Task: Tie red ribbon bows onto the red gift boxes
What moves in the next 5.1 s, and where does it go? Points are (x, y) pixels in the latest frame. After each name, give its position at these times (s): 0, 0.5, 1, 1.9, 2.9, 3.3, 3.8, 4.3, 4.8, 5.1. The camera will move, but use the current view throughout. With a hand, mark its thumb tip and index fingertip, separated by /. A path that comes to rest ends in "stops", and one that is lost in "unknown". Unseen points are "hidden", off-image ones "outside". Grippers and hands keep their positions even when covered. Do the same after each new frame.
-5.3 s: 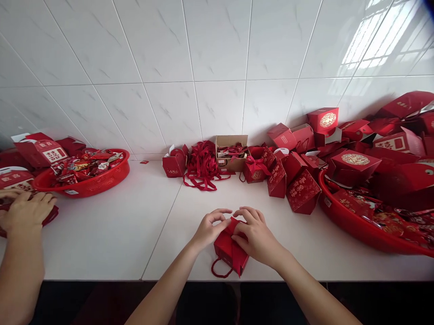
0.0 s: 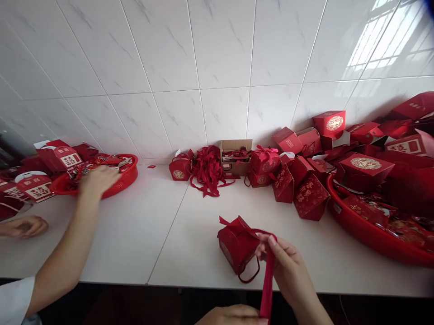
red satin ribbon: (269, 275) (286, 266) (291, 255) (273, 273) (249, 245) (268, 229) (238, 248) (241, 252) (244, 242) (243, 244)
right hand: (269, 239)/(258, 238) (292, 200)/(285, 204) (308, 178)/(305, 188) (252, 234)/(263, 256) (242, 216)/(240, 226) (352, 208)/(338, 224) (221, 226)/(226, 241) (227, 224)/(223, 227) (261, 241)/(257, 241) (249, 253)/(252, 247)

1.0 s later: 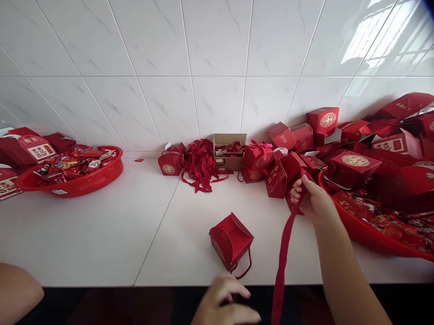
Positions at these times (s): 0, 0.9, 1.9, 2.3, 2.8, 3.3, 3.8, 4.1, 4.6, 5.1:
red gift box with cord handle: (231, 241) (229, 242) (225, 243) (222, 243) (223, 247) (226, 246) (227, 243) stops
red satin ribbon: (283, 253) (266, 272) (242, 245) (266, 235) (231, 247) (233, 251) (236, 240) (235, 242) (233, 233) (235, 235)
left hand: (241, 303)/(248, 284) (222, 239)/(232, 230) (220, 223)/(221, 214) (204, 237)/(202, 232) (202, 236)/(197, 230) (207, 246)/(207, 230) (178, 252)/(175, 238) (216, 228)/(214, 227) (194, 231)/(185, 242) (190, 233)/(186, 234)
right hand: (302, 176)/(299, 185) (245, 233)/(256, 255) (236, 215)/(233, 226) (358, 212)/(342, 229) (213, 224)/(218, 240) (219, 223)/(215, 226) (254, 239)/(250, 239) (241, 251)/(244, 245) (264, 231)/(273, 246) (265, 231)/(272, 235)

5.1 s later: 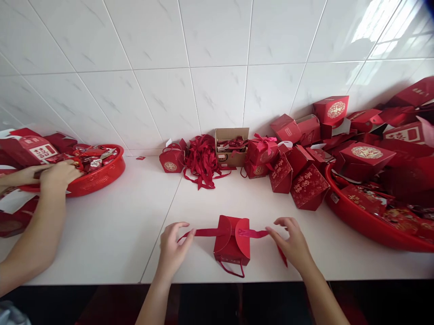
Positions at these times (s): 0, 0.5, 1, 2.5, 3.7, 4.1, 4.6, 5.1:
red satin ribbon: (239, 232) (238, 229) (235, 226) (233, 233) (252, 226) (249, 230) (243, 195) (240, 197)
left hand: (193, 231)/(189, 231) (215, 244)/(214, 228) (164, 214)/(170, 209) (188, 189)/(191, 183) (239, 183)/(244, 182) (233, 182)/(238, 184) (245, 197)/(231, 188) (245, 199)/(232, 187)
right hand: (271, 227)/(277, 232) (259, 232)/(254, 246) (291, 219)/(289, 216) (277, 185)/(271, 183) (268, 175)/(261, 184) (273, 173)/(262, 181) (245, 190)/(237, 199) (243, 205)/(234, 203)

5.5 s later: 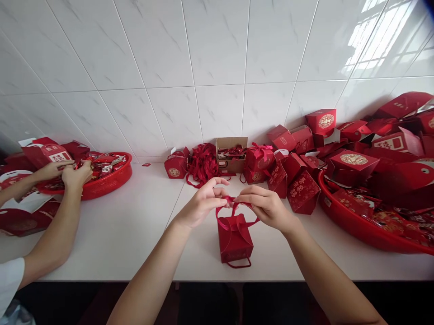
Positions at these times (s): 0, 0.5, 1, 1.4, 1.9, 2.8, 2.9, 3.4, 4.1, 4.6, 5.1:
red satin ribbon: (234, 205) (236, 212) (235, 230) (233, 232) (234, 231) (240, 230) (238, 227) (234, 227) (229, 229) (227, 223) (230, 225)
left hand: (228, 199)/(229, 186) (201, 207)/(191, 194) (199, 230)/(198, 224) (223, 229)/(223, 217) (227, 230)/(217, 236) (235, 223)/(230, 214) (231, 219)/(226, 210) (229, 221)/(224, 213) (219, 229)/(213, 241) (232, 212)/(234, 215) (229, 236)/(229, 229)
right hand: (248, 201)/(233, 203) (281, 204)/(274, 199) (277, 226)/(279, 209) (240, 240)/(229, 211) (244, 226)/(247, 222) (250, 227)/(243, 229) (249, 227)/(245, 230) (236, 222)/(232, 229) (234, 226)/(228, 230) (232, 233)/(229, 241) (230, 228)/(231, 241)

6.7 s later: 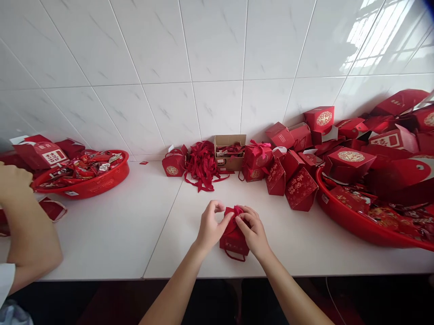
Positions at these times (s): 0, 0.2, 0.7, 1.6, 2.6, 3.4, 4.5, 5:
red gift box with cord handle: (234, 234) (234, 235) (236, 239) (237, 240) stops
red satin ribbon: (235, 214) (234, 215) (240, 223) (236, 240) (236, 239) (242, 233) stops
left hand: (230, 214)/(227, 212) (231, 222)/(232, 222) (232, 223)/(237, 225) (227, 221)/(235, 223) (225, 221)/(232, 227) (240, 228)/(225, 230) (240, 229)/(239, 229) (242, 233)/(227, 237)
right hand: (237, 217)/(235, 223) (236, 218)/(233, 223) (248, 230)/(243, 224) (242, 238)/(230, 237) (242, 236)/(231, 242) (248, 227)/(246, 233) (254, 227)/(254, 226) (253, 230)/(258, 235)

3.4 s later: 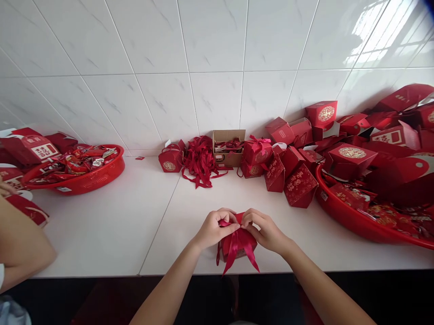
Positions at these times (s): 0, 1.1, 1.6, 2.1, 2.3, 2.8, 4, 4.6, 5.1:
red gift box with cord handle: (237, 237) (239, 239) (237, 239) (238, 241) (238, 239) (244, 213) (261, 178) stops
red satin ribbon: (239, 231) (242, 228) (243, 231) (243, 233) (243, 231) (244, 204) (261, 171) stops
red satin ribbon: hidden hidden hidden hidden hidden hidden (203, 203) (209, 250) (222, 282)
left hand: (238, 226)/(222, 228) (238, 227)/(236, 227) (240, 230)/(224, 235) (238, 233)/(236, 236) (239, 230)/(232, 235) (240, 206)/(227, 190) (212, 213)/(212, 203) (230, 275)/(236, 278) (248, 294)/(240, 301)
right hand: (246, 224)/(243, 231) (251, 225)/(252, 223) (250, 228)/(255, 232) (253, 227)/(261, 234) (254, 226)/(261, 233) (241, 229)/(254, 203) (237, 202)/(235, 190) (233, 256)/(238, 275) (245, 246)/(245, 254)

